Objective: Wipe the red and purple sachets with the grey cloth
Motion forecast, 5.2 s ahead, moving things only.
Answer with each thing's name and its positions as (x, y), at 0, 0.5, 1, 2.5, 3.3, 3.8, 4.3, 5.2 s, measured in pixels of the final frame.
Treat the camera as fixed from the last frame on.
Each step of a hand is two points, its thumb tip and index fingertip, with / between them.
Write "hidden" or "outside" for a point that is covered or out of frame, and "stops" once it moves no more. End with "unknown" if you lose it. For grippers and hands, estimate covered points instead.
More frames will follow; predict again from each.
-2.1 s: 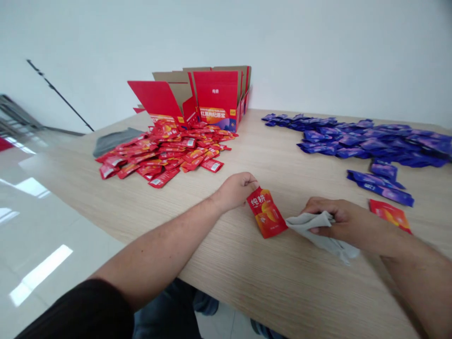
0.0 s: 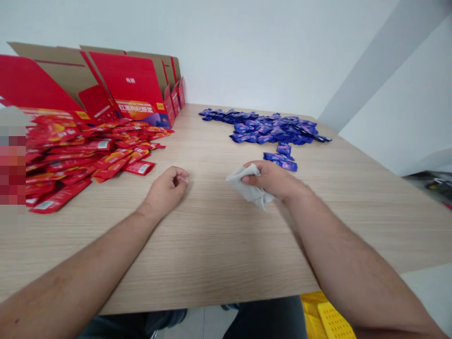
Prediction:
grey cloth: (249, 186) (281, 168) (252, 170) (238, 182) (231, 220) (228, 223) (233, 190) (202, 228)
red sachet: (284, 189) (288, 192) (244, 193) (227, 203) (211, 215) (207, 218) (210, 217) (201, 214)
left hand: (189, 181)/(188, 177) (191, 184)/(192, 181) (217, 206)/(217, 197) (222, 214)/(216, 213) (201, 189)/(206, 184) (206, 190)/(203, 200) (211, 187)/(202, 198) (208, 187)/(201, 198)
right hand: (239, 183)/(238, 178) (275, 161)/(278, 160) (250, 158)/(249, 159) (231, 170)/(234, 173) (218, 218)/(220, 213) (217, 220)/(217, 215) (225, 187)/(229, 183) (205, 230)/(197, 229)

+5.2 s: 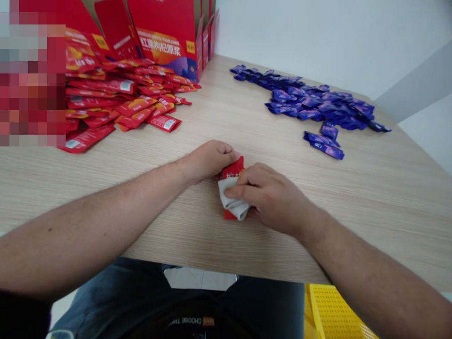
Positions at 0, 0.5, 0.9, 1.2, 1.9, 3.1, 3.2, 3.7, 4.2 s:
grey cloth: (233, 199) (241, 177) (246, 198) (237, 197) (233, 209) (296, 160) (299, 158) (239, 208) (235, 191)
red sachet: (232, 185) (235, 195) (236, 188) (232, 186) (232, 179) (252, 167) (251, 181) (233, 187) (236, 204)
left hand: (241, 157)/(232, 168) (241, 159)/(235, 169) (241, 157)/(235, 169) (240, 157)/(232, 168) (236, 154)/(233, 164) (234, 147)/(236, 148) (239, 155)/(237, 156) (238, 163)/(237, 168) (239, 166)/(237, 170)
right hand: (236, 202)/(227, 199) (241, 180)/(234, 174) (249, 197)/(236, 191) (237, 200)/(228, 194) (233, 212)/(223, 207) (295, 147)/(294, 142) (302, 146)/(297, 139) (243, 212)/(230, 211) (236, 195)/(228, 190)

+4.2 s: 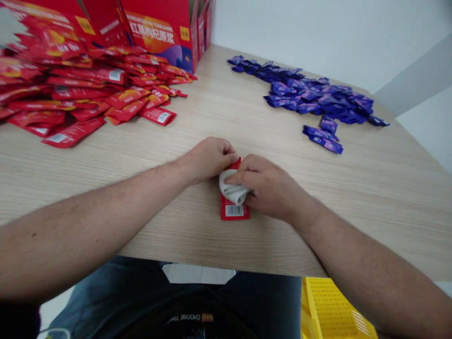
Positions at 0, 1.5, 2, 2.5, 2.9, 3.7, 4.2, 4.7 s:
grey cloth: (233, 186) (247, 173) (257, 214) (280, 167) (274, 170) (269, 172) (266, 172) (268, 164)
red sachet: (234, 200) (229, 195) (228, 189) (227, 178) (176, 118) hidden hidden hidden
left hand: (238, 160)/(235, 165) (237, 159)/(235, 164) (235, 154)/(234, 160) (222, 144)/(224, 147) (157, 84)/(156, 88) (107, 39)/(108, 46) (138, 53)/(141, 62) (242, 157)/(246, 153)
right hand: (235, 190)/(226, 185) (243, 174)/(237, 168) (258, 218)/(246, 214) (271, 159)/(270, 155) (266, 163)/(263, 161) (259, 167)/(256, 167) (261, 168)/(255, 164) (263, 163)/(258, 157)

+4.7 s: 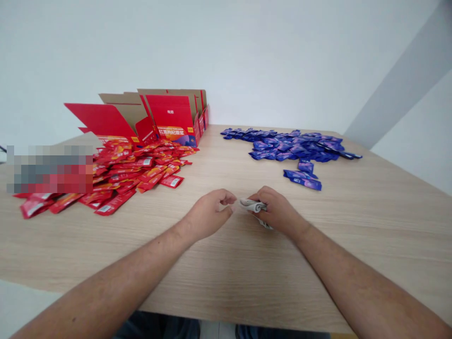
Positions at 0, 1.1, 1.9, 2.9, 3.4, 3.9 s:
purple sachet: hidden hidden hidden (271, 166) (283, 187) (280, 199)
bunch of purple sachets: hidden (261, 150) (260, 155) (279, 182) (296, 216) (291, 227)
pair of purple sachets: (303, 177) (303, 177) (303, 177) (303, 177) (303, 177) (316, 186)
right hand: (250, 209)/(246, 204) (258, 183)/(256, 173) (250, 151)/(253, 144) (269, 176)/(268, 166) (285, 209)/(279, 190) (303, 176)/(306, 165)

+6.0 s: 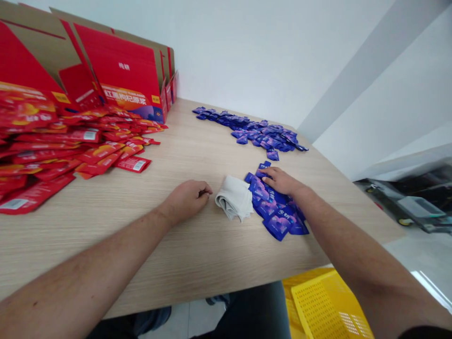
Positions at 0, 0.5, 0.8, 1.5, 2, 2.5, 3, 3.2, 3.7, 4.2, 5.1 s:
grey cloth: (234, 198) (232, 198) (231, 190) (216, 188) (218, 196) (217, 196) (215, 197) (226, 180) (239, 166) (264, 152) (285, 147)
purple sachet: (257, 187) (257, 187) (257, 187) (257, 187) (257, 187) (257, 187) (257, 187) (257, 187) (257, 187) (257, 187) (262, 197)
left hand: (206, 195)/(211, 196) (206, 194)/(211, 193) (205, 193)/(212, 190) (209, 180)/(213, 178) (219, 200)/(215, 177) (212, 189)/(211, 190) (214, 190)/(205, 186) (215, 181)/(203, 174) (247, 169)/(242, 164) (257, 163)/(252, 162) (270, 201)/(268, 189)
right hand: (262, 178)/(258, 171) (228, 220)/(232, 192) (230, 204)/(228, 201) (224, 179)/(214, 175) (224, 181)/(214, 177) (219, 187)/(220, 180) (223, 189)/(219, 187) (239, 178)/(228, 175) (236, 170)/(244, 155) (271, 150)/(277, 137) (292, 148)/(293, 137)

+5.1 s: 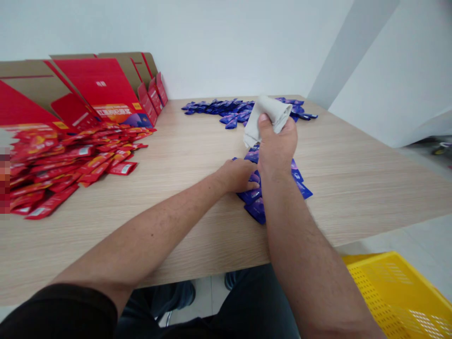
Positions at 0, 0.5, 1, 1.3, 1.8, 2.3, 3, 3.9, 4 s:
grey cloth: (266, 119) (276, 111) (199, 161) (184, 163) (185, 170) (182, 186) (181, 202) (189, 172) (188, 175)
purple sachet: (247, 181) (228, 180) (179, 191) (179, 192) (183, 195) (181, 192) (179, 183) (179, 197) (177, 197)
left hand: (256, 184)/(256, 172) (232, 172)/(226, 172) (178, 175)/(176, 183) (178, 177)/(179, 178) (183, 180)/(181, 179) (177, 177)/(174, 175) (176, 176)/(173, 173) (180, 182)/(175, 178) (179, 180)/(174, 177)
right hand: (264, 118)/(268, 105) (270, 113)/(283, 91) (195, 160)/(199, 152) (175, 156)/(181, 154) (187, 176)/(182, 168) (191, 188)/(178, 186) (188, 201)/(177, 201) (192, 175)/(190, 176) (191, 179)/(188, 180)

